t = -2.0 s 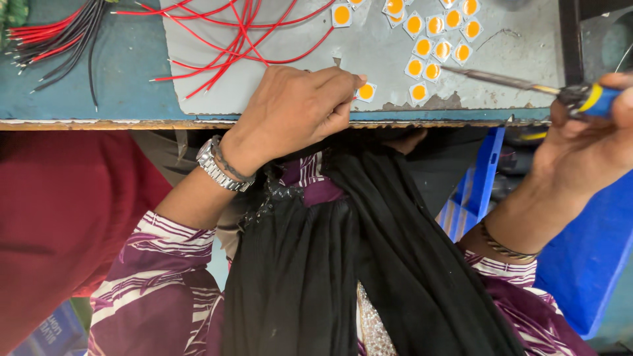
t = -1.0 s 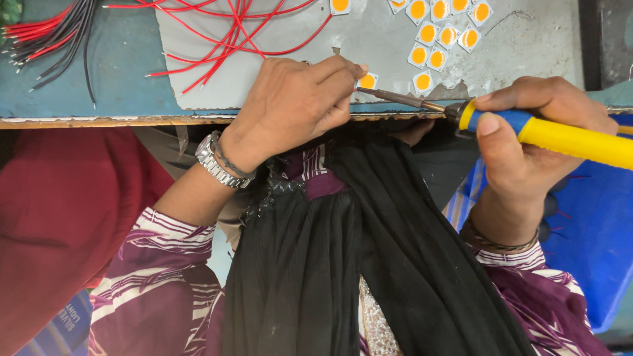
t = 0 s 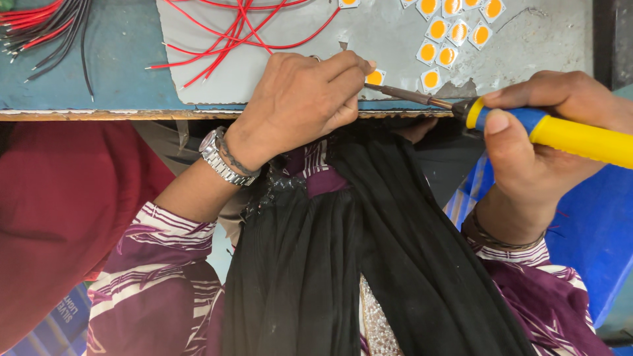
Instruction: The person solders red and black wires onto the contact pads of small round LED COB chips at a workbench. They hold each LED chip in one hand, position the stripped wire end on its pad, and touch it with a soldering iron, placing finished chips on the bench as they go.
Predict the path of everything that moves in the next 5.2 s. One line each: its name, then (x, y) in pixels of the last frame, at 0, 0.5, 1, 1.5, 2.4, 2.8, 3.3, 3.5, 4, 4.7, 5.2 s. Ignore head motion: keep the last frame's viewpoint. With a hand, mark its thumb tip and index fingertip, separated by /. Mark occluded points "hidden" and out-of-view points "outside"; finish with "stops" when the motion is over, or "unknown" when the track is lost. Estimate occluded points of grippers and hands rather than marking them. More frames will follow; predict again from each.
yellow and blue soldering iron: (500, 119) (492, 119) (497, 113) (497, 103) (499, 102) (510, 103) (498, 99) (496, 101) (481, 100) (509, 81) (502, 82)
right hand: (492, 114)/(503, 103) (480, 114)/(492, 102) (495, 111)/(505, 99) (504, 102)/(509, 94) (508, 99)/(510, 91) (509, 99)/(513, 91) (500, 97)/(505, 89) (486, 101)/(495, 89) (470, 99)/(483, 84) (528, 83)/(524, 76) (522, 82)/(524, 73)

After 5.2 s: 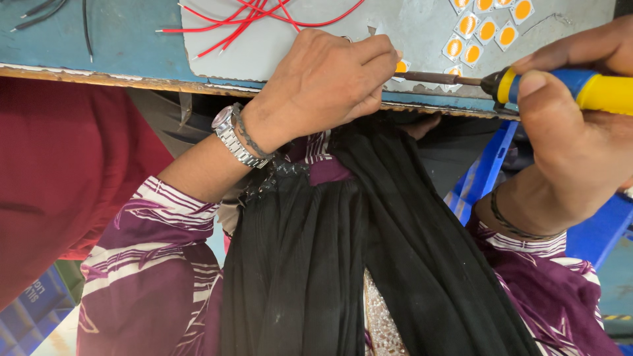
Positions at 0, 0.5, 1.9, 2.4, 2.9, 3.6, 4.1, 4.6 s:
yellow and blue soldering iron: (519, 87) (533, 95) (535, 109) (573, 130) (492, 157) (487, 143) (565, 148) (509, 104)
square LED chip with yellow center: (401, 68) (401, 68) (401, 69) (394, 66) (394, 66) (385, 58) (377, 63) (376, 62)
red wire: (292, 22) (290, 21) (290, 22) (281, 25) (264, 24) (266, 26) (268, 31) (274, 30)
left hand: (373, 85)/(379, 64) (372, 84)/(376, 65) (369, 82)/(381, 61) (357, 73)/(351, 72) (344, 72)/(331, 75) (341, 71)/(327, 80) (349, 74)/(343, 74) (357, 74)/(360, 60)
right hand: (540, 89)/(542, 81) (557, 96)/(551, 96) (559, 119)/(552, 105) (604, 164)/(587, 152) (466, 191)/(503, 170) (458, 165)/(485, 153) (581, 185)/(606, 152) (518, 96)/(530, 90)

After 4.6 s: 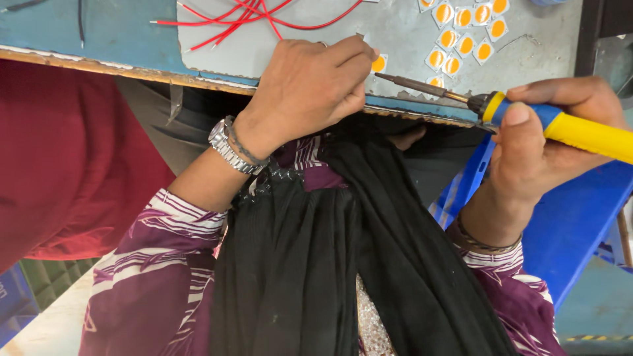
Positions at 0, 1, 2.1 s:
square LED chip with yellow center: (378, 64) (378, 64) (351, 49)
left hand: (356, 78)/(360, 64) (351, 80)/(363, 62) (328, 69)/(330, 63)
right hand: (520, 104)/(530, 99) (504, 103)/(514, 99) unknown

